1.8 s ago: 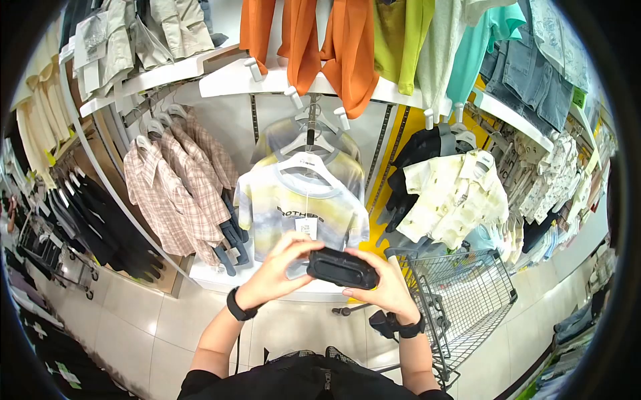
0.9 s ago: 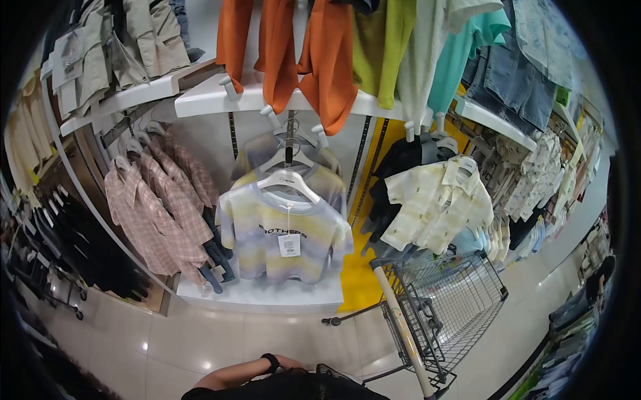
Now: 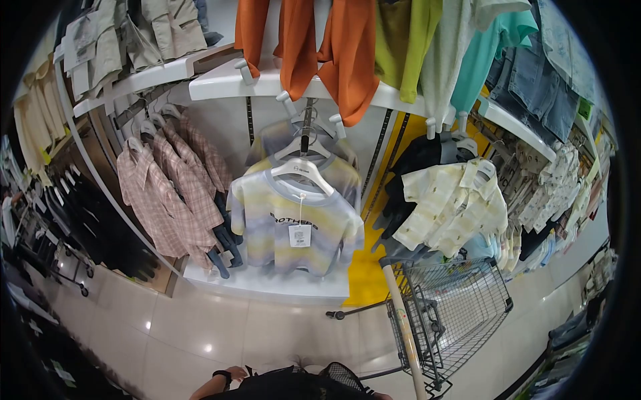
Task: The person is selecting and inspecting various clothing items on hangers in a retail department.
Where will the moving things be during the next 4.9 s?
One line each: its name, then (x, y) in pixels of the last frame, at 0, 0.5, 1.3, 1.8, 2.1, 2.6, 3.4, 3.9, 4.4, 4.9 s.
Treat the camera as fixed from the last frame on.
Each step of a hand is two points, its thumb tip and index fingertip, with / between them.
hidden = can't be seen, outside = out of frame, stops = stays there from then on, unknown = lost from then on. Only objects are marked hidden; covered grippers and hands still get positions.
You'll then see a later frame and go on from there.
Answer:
tie-dye T-shirt and jeans set on hanger: (296, 223) (296, 223) (296, 223) (296, 223) (296, 223) (289, 220) (303, 267) (314, 271) (322, 292) (324, 286)
left hand: (245, 375)/(244, 376) (248, 374)/(248, 376) (245, 367)/(245, 369) (261, 342)/(263, 342) (255, 351)/(255, 350) (230, 293)/(231, 291) (294, 218)/(289, 211) (294, 226)/(286, 215) (308, 257)/(298, 243) (291, 233)/(284, 218)
right hand: outside/(363, 398) (375, 397)/(371, 390) (366, 381)/(364, 373) (369, 330)/(365, 319) (352, 224)/(358, 208) (315, 189)/(322, 186) (341, 238)/(338, 226) (350, 289)/(341, 277) (343, 284)/(346, 278) (362, 325)/(356, 322)

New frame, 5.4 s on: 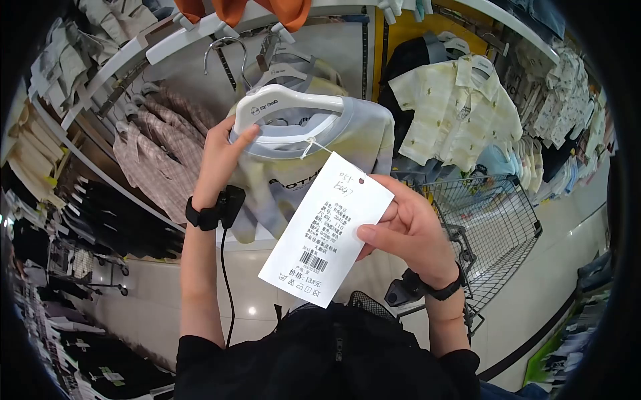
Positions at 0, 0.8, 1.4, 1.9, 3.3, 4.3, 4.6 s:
tie-dye T-shirt and jeans set on hanger: (301, 180) (316, 203) (323, 202) (323, 178) (298, 158) (301, 221) (299, 189)
left hand: (257, 125)/(255, 118) (280, 141)/(274, 131) (295, 151)/(288, 136) (259, 108)/(256, 99) (138, 102)/(149, 104) (279, 180)/(266, 144) (260, 219)/(240, 171)
right hand: (362, 229)/(349, 180) (362, 148)/(353, 134) (357, 157)/(346, 145) (399, 187)/(404, 172) (476, 223)/(473, 226) (291, 151)/(306, 134) (333, 22)/(346, 24)

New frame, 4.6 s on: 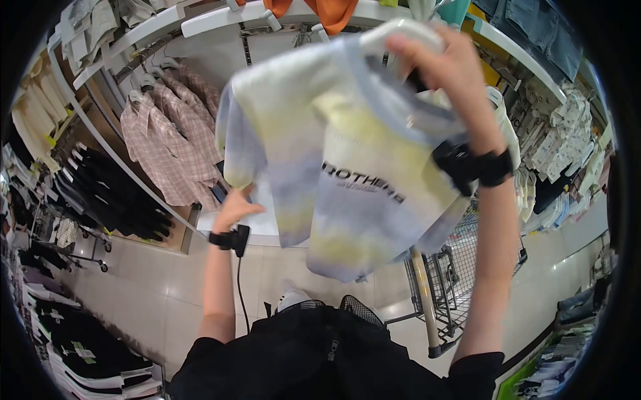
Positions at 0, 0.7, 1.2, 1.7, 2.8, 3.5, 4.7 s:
tie-dye T-shirt and jeans set on hanger: (346, 175) (428, 119) (468, 141) (514, 240) (490, 228) (469, 227) (447, 249)
left hand: (270, 208)/(254, 159) (302, 203)/(303, 188) (309, 252)/(315, 233) (322, 243)/(328, 239) (286, 252)/(290, 254) (288, 259)/(290, 263) (288, 265)/(291, 268)

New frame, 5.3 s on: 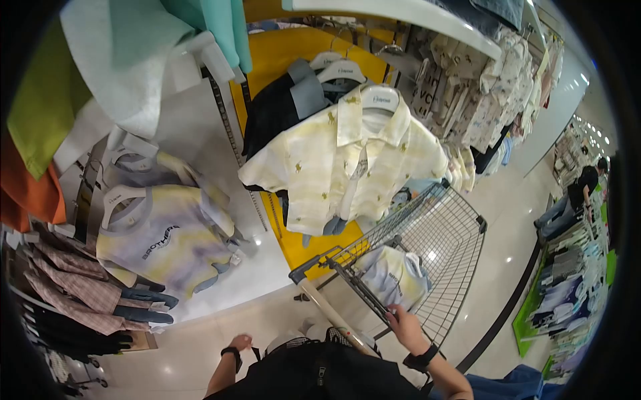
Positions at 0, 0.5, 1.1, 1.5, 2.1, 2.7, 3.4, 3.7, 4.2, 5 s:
metal shopping cart: (406, 268) (405, 275) (408, 280) (424, 278) (472, 258) (491, 227) (491, 191) (494, 187) (499, 182) (510, 186)
left hand: (251, 337)/(253, 338) (252, 326)/(254, 326) (312, 321)/(314, 299) (332, 299)/(335, 281) (399, 277)/(396, 260) (304, 315)/(305, 316) (332, 293)/(335, 296) (344, 291)/(348, 294) (355, 294)/(360, 294) (388, 291)/(390, 290)
right hand: (387, 316)/(391, 306) (402, 314)/(403, 315) (394, 343)/(396, 342) (407, 332)/(412, 327) (428, 334)/(433, 331) (479, 267)/(483, 268) (487, 235)/(493, 232) (483, 220)/(486, 219) (490, 204)/(490, 205) (507, 218)/(510, 219)

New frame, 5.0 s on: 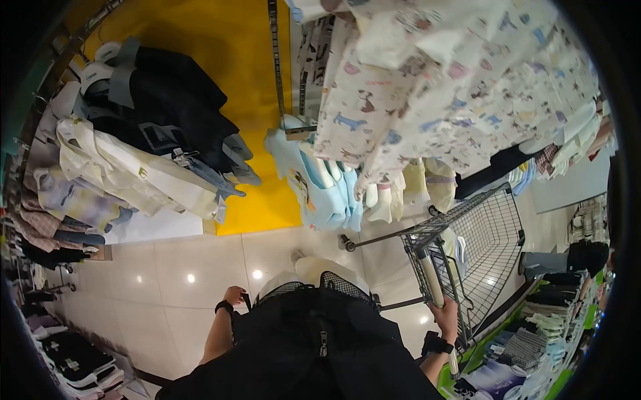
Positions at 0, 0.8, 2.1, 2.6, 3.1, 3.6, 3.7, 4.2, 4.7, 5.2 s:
metal shopping cart: (466, 260) (482, 269) (508, 247) (499, 279) stops
light blue cartoon T-shirt and shorts set on hanger: (302, 185) (302, 185) (299, 216) (270, 265) (222, 274) (176, 266) (172, 265) (165, 274) (185, 340) (169, 265)
left hand: (242, 289)/(246, 290) (256, 324)/(259, 324) (318, 204)/(306, 198) (280, 305)/(271, 298) (200, 363)/(187, 352) (120, 365)/(131, 369) (114, 365)/(127, 369) (119, 385)/(139, 391) outside/(101, 389) unknown
right hand: (431, 300)/(436, 304) (470, 277)/(472, 280) (488, 264)/(493, 262) (364, 256)/(359, 236) (298, 242)/(294, 238) (317, 235)/(306, 229) (314, 228)/(303, 222) (285, 236)/(281, 220) (251, 366)/(225, 345) (253, 263)/(242, 240)

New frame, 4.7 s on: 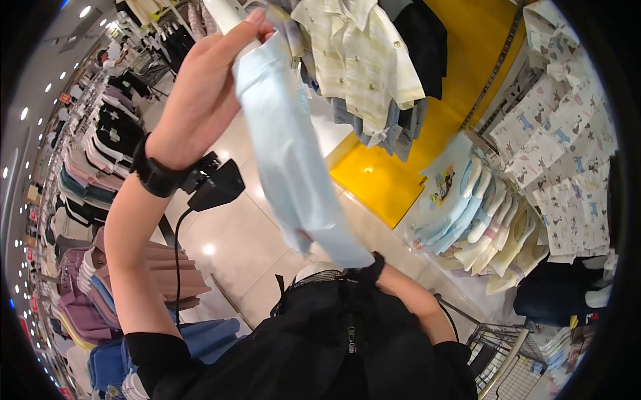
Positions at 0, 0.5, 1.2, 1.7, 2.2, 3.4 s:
light blue cartoon T-shirt and shorts set on hanger: (290, 155) (330, 114) (283, 82) (301, 146) (391, 153) (386, 180)
left hand: (247, 14)/(271, 31) outside outside (374, 100)/(349, 72) (328, 199)/(336, 192) (361, 133)/(344, 116)
right hand: (307, 226)/(308, 194) (415, 149)/(417, 135) (433, 140)/(433, 114) (297, 56)/(318, 42) (401, 54)/(408, 49) (417, 96)/(426, 81)

